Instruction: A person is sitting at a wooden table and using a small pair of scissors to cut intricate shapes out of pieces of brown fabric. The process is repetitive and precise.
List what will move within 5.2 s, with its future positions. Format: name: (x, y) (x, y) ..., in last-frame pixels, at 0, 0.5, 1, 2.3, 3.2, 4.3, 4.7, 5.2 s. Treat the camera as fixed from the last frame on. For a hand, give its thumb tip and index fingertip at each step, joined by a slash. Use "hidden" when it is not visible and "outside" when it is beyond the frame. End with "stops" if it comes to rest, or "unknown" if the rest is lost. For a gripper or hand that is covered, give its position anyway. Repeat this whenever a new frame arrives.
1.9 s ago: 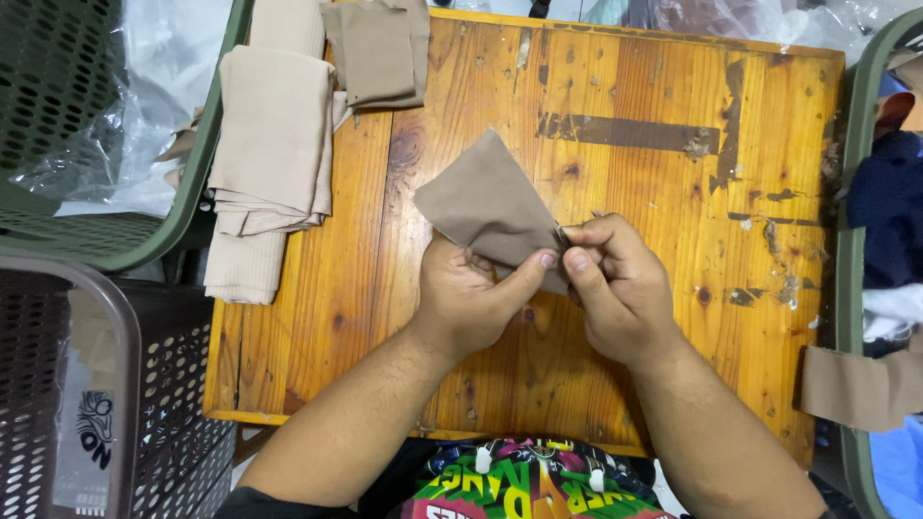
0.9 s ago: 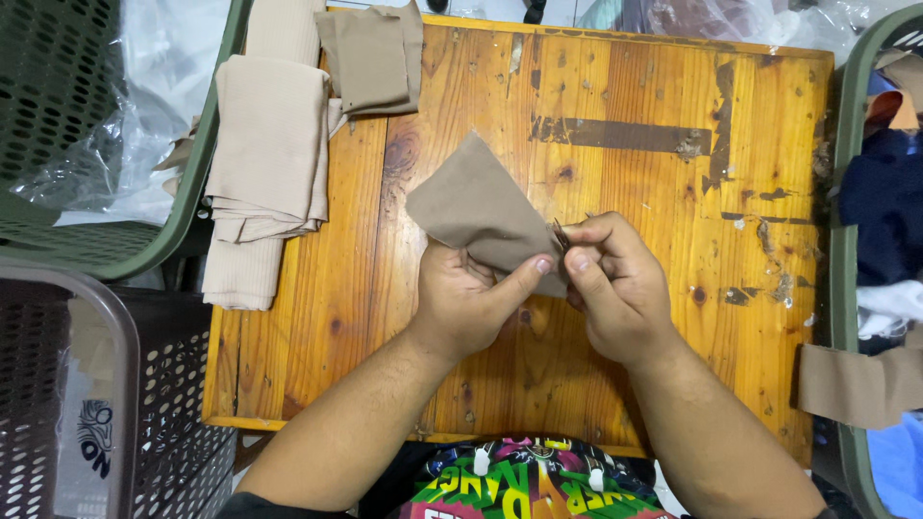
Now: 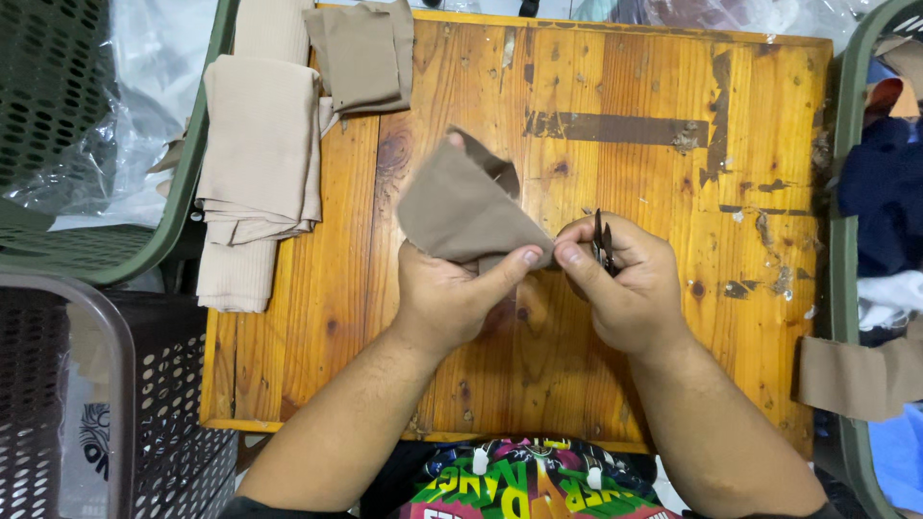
brown fabric piece: (469, 209) (445, 209) (438, 208) (449, 220) (450, 225) (452, 229) (458, 230) (460, 231)
small black scissors: (603, 247) (557, 241) (547, 250) stops
left hand: (535, 253)/(483, 173) (521, 236)/(476, 194) (520, 232)/(504, 220) (522, 246)/(495, 213) (517, 242)/(412, 148) (520, 246)/(420, 152) (522, 251)/(443, 158) (528, 252)/(439, 157)
right hand: (564, 245)/(561, 253) (575, 246)/(544, 243) (560, 253)/(544, 269) (558, 250)/(544, 276) (551, 263)/(549, 275) stops

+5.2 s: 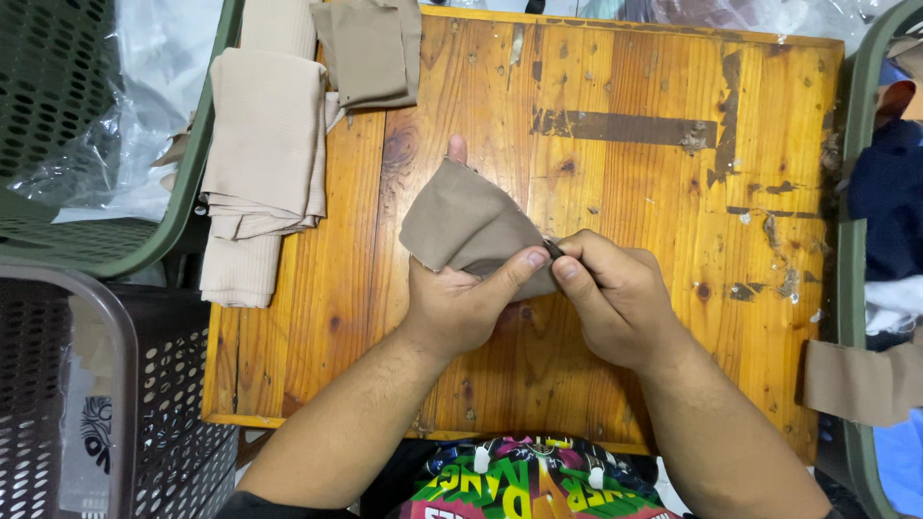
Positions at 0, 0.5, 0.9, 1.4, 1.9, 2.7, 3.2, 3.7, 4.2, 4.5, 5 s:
brown fabric piece: (469, 228) (471, 230) (478, 233) (480, 231) (491, 229) (483, 234) stops
small black scissors: (557, 252) (557, 252) (558, 251) (565, 249) (596, 253) (566, 262) (558, 256) stops
left hand: (537, 250)/(448, 153) (538, 255)/(456, 157) (540, 260)/(488, 172) (533, 253)/(468, 161) (542, 250)/(509, 175) (531, 244)/(510, 178) (534, 244)/(511, 176) (531, 242)/(513, 177) (518, 239)/(504, 189) (533, 247)/(511, 188) (531, 244)/(510, 183)
right hand: (562, 261)/(562, 277) (563, 262)/(562, 278) (567, 262)/(565, 278) (573, 253)/(569, 278) (565, 254)/(564, 235) (554, 275)/(553, 257) (560, 266)/(553, 266) (560, 256)/(550, 271) (561, 257)/(554, 278) stops

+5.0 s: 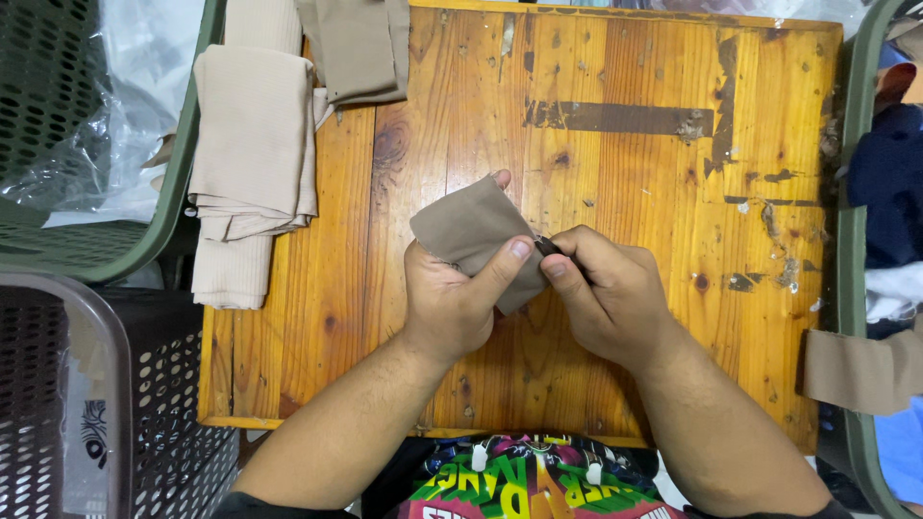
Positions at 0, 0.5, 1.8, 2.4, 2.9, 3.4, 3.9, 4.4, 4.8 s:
brown fabric piece: (476, 235) (476, 236) (493, 242) (492, 239) (481, 237) (486, 241) (490, 239) (488, 236) (497, 239)
left hand: (523, 242)/(500, 179) (522, 243)/(498, 181) (534, 254)/(519, 192) (536, 251)/(518, 188) (512, 241)/(504, 197) (528, 246)/(520, 220) (533, 249)/(517, 220) (529, 250)/(513, 218) (537, 254)/(524, 220)

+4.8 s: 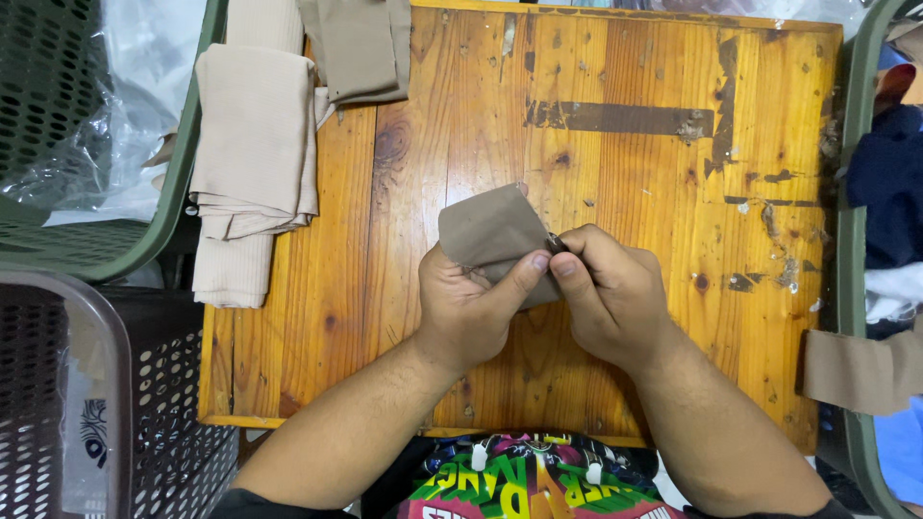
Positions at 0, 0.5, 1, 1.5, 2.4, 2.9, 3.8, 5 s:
brown fabric piece: (498, 238) (499, 238) (480, 226) (474, 222) (469, 223) (469, 224) (468, 224) (480, 230)
small black scissors: (558, 245) (559, 245) (584, 261) (566, 252) (554, 244) stops
left hand: (538, 253)/(525, 218) (540, 256)/(526, 221) (530, 246)/(505, 207) (529, 246)/(495, 197) (524, 244)/(480, 193) (527, 246)/(476, 188) (526, 242)/(480, 190) (533, 251)/(482, 194)
right hand: (568, 252)/(557, 276) (571, 253)/(561, 277) (542, 257)/(557, 263) (558, 258)/(549, 261) (561, 246)/(550, 270) (559, 249)/(549, 270) (564, 249)/(554, 279) (566, 249)/(557, 276)

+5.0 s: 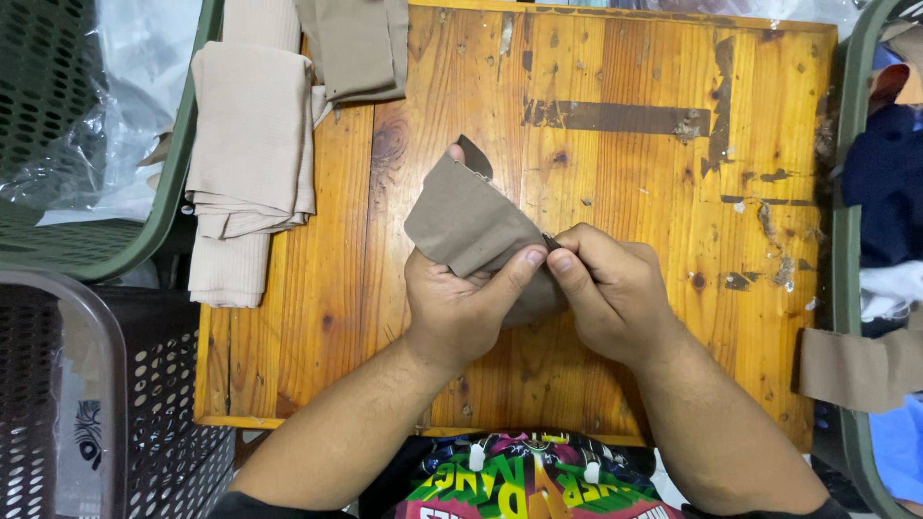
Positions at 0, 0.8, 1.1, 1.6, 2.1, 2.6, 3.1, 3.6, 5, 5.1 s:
left hand: (531, 249)/(480, 192) (525, 246)/(476, 184) (525, 249)/(486, 190) (514, 248)/(485, 196) (514, 250)/(485, 199) (522, 249)/(481, 182) (528, 256)/(479, 183) (538, 257)/(524, 237) (534, 260)/(519, 223) (534, 260)/(519, 223)

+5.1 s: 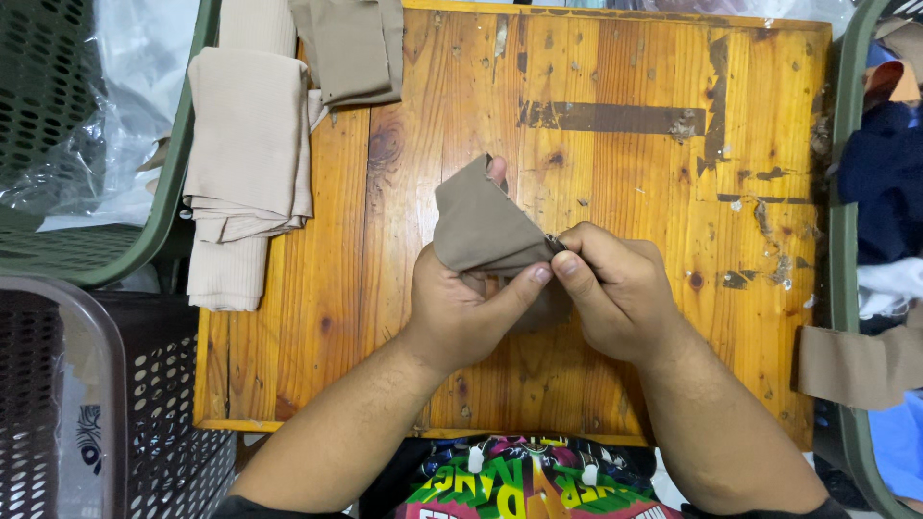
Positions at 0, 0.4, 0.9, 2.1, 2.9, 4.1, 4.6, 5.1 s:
brown fabric piece: (489, 232) (469, 233) (474, 232) (475, 237) (475, 234) (474, 234) (468, 232) (479, 234)
left hand: (529, 260)/(513, 223) (516, 247)/(512, 229) (532, 252)/(463, 165) (518, 251)/(492, 189) (531, 256)/(487, 180) (530, 253)/(486, 179) (526, 249)/(480, 176) (523, 261)/(505, 219)
right hand: (566, 248)/(560, 276) (564, 251)/(564, 274) (556, 262)/(552, 272) stops

